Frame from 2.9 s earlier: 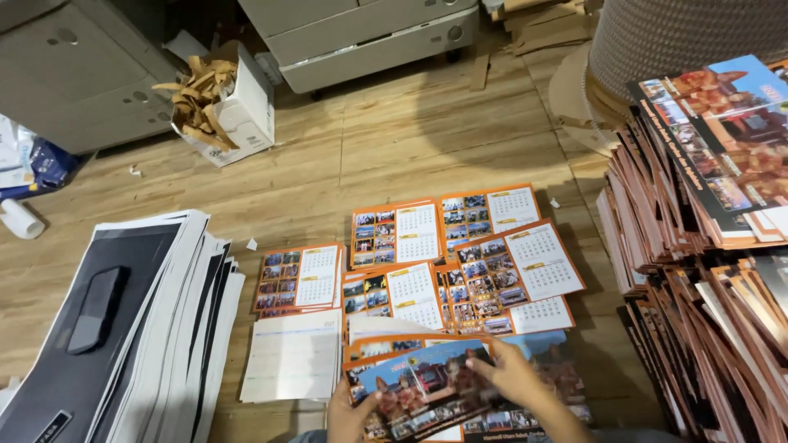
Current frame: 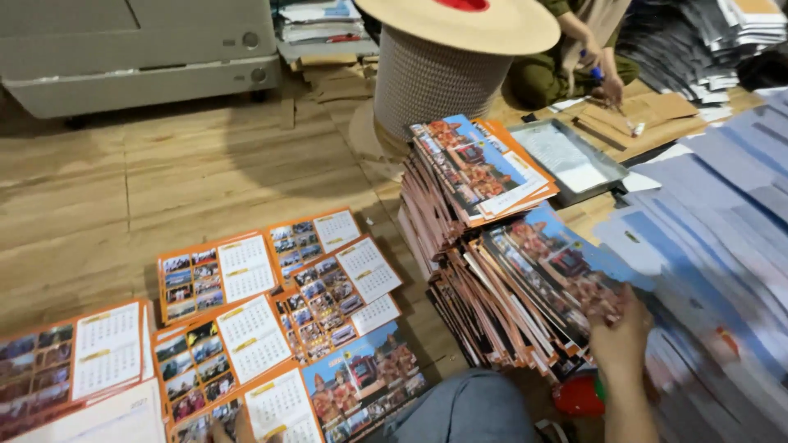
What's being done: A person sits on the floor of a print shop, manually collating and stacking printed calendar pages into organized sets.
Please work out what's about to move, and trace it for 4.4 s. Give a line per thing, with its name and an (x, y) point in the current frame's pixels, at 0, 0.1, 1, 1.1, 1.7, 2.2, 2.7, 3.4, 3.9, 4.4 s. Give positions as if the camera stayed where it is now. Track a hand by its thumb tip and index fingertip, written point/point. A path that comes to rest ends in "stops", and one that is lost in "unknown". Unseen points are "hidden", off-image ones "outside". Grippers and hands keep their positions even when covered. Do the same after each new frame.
collated calendar set with blue cover: (366, 379) (366, 379) (366, 379) (366, 379) (363, 382) (351, 218) (344, 281) (375, 147) (315, 243) (324, 249)
right hand: (596, 309)/(629, 285) (575, 304)/(614, 286) (385, 438)/(360, 396) (386, 435)/(360, 398) (383, 406)/(370, 396) (384, 251)/(369, 240) (352, 320)/(339, 315) (387, 177)/(388, 156) (313, 281)/(319, 266) (323, 280)/(321, 267)

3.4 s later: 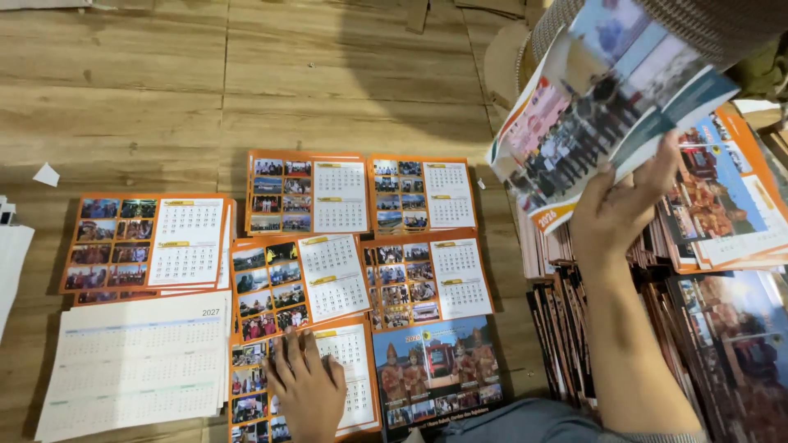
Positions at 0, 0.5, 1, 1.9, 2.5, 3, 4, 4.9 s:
collated calendar set with blue cover: (603, 111) (421, 189) (425, 197) (427, 201) (436, 205) (434, 199) (456, 177) (332, 401)
left hand: (330, 358)/(307, 330) (329, 357)/(305, 330) (331, 358)/(301, 326) (330, 358)/(297, 327) (332, 356)/(300, 325) (329, 355)/(301, 324) (332, 358)/(306, 332) (275, 387)/(263, 372)
right hand: (612, 165)/(657, 144) (411, 235)/(420, 218) (419, 235)/(419, 219) (423, 223)/(428, 217) (417, 231)/(420, 223) (409, 226)/(415, 213) (467, 216)/(473, 202) outside/(312, 416)

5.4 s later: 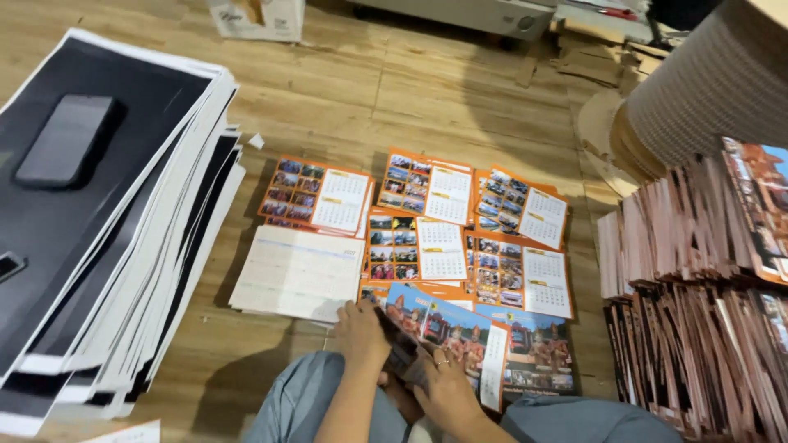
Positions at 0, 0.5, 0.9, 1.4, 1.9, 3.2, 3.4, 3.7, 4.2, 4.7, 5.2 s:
collated calendar set with blue cover: (441, 338) (442, 339) (474, 269) (406, 235) (407, 241) (426, 184) (424, 184) (425, 183) (424, 141) (418, 186) (423, 186)
left hand: (378, 336)/(368, 306) (386, 320)/(390, 328) (363, 284)/(373, 296) (364, 283)/(368, 278) (356, 277)/(362, 276) (361, 276)/(368, 276) stops
right hand: (414, 383)/(417, 349) (420, 381)/(419, 356) (506, 283)/(512, 283) (399, 258)/(399, 247) (408, 274)/(411, 279) (416, 214)/(423, 210) (415, 206)/(421, 212) (413, 200)/(418, 202) (424, 172)/(436, 178) (409, 210)/(412, 212) (410, 206)/(417, 209)

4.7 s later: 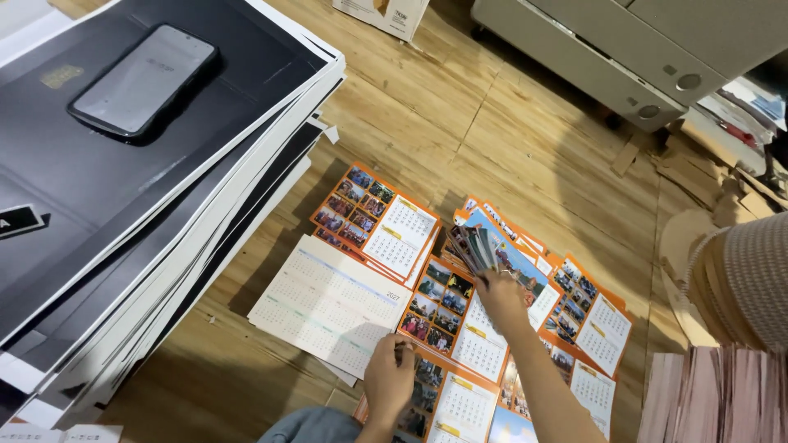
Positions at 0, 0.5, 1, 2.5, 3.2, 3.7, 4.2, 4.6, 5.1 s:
collated calendar set with blue cover: (499, 258) (502, 259) (460, 195) (419, 233) (359, 289) (355, 308) (357, 303) (427, 323) outside
left hand: (407, 345)/(413, 346) (406, 344)/(413, 347) (408, 343)/(412, 346) (406, 345)/(411, 346) (425, 361)/(428, 348) (471, 387)/(473, 378) (485, 390)/(487, 388) (405, 334)/(417, 342) (443, 400)/(421, 388)
right hand: (480, 280)/(479, 282) (481, 275)/(485, 279) (479, 243)/(470, 237) (406, 271)/(405, 271) (371, 336)/(377, 332) (364, 386)/(375, 363) (368, 365)/(369, 359) (474, 380)/(472, 367) outside

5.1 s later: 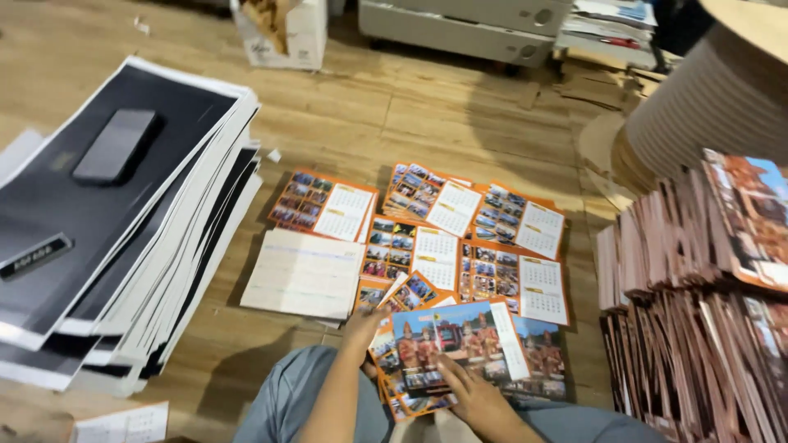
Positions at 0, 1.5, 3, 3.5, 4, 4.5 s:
collated calendar set with blue cover: (446, 351) (485, 341) (478, 355) (470, 348) outside outside
left hand: (389, 307)/(378, 311) (437, 343)/(434, 319) (450, 362)/(444, 345) (442, 352)/(435, 334) (424, 349)/(402, 319) (444, 366)/(449, 341)
right hand: (449, 406)/(438, 363) (534, 350)/(601, 330) (510, 368)/(519, 345) (512, 364)/(518, 355) outside outside

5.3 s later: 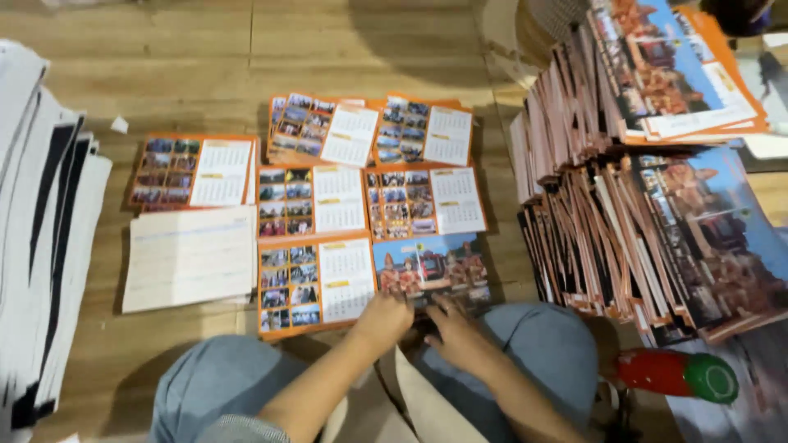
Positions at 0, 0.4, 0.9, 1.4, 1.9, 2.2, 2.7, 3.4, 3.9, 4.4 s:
collated calendar set with blue cover: (431, 271) (424, 269) (437, 172) (443, 164) (446, 159) (453, 157) (536, 100) (465, 127) (431, 123) (328, 265)
orange-bordered calendar page: (327, 130) (327, 130) (327, 130) (327, 130) (327, 122) (310, 124) stops
left hand: (399, 313)/(400, 310) (400, 263)/(406, 248) (379, 231)/(390, 212) (390, 227)/(395, 224) (357, 132)/(354, 123) (349, 142)/(337, 117) (384, 147)/(395, 138) (415, 176)/(416, 170) (274, 323)/(290, 286) (289, 321)/(297, 293)
right hand: (427, 336)/(425, 307) (441, 283)/(436, 258) (438, 204)/(426, 186) (426, 211)/(418, 203) (431, 224)/(419, 212) (436, 213)/(431, 209) (513, 172)/(518, 173) (448, 202)/(444, 178) (453, 189)/(441, 165) (327, 313)/(325, 290)

